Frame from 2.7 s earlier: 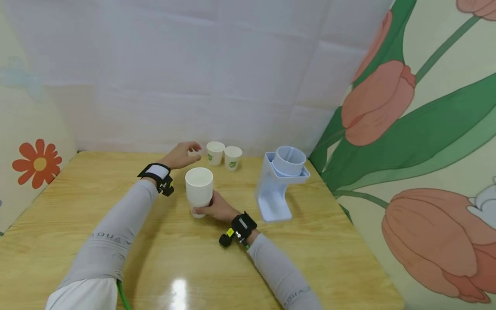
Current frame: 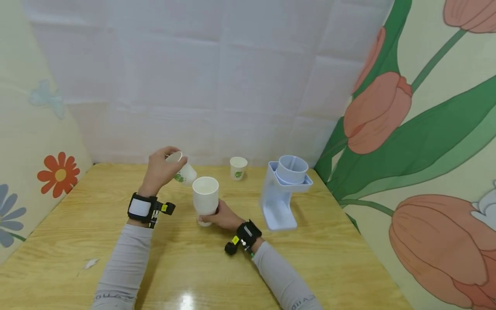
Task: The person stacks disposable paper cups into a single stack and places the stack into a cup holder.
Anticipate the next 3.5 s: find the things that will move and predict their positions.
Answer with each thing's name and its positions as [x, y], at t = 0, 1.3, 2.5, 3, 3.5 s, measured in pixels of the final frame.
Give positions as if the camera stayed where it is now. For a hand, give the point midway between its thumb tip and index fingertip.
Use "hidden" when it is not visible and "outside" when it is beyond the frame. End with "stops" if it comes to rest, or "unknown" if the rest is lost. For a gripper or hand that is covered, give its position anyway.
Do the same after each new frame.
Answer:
white paper cup with green logo: [183, 170] [202, 175] hidden hidden hidden
left hand: [194, 155] [221, 167] [225, 175] [217, 154] [226, 152]

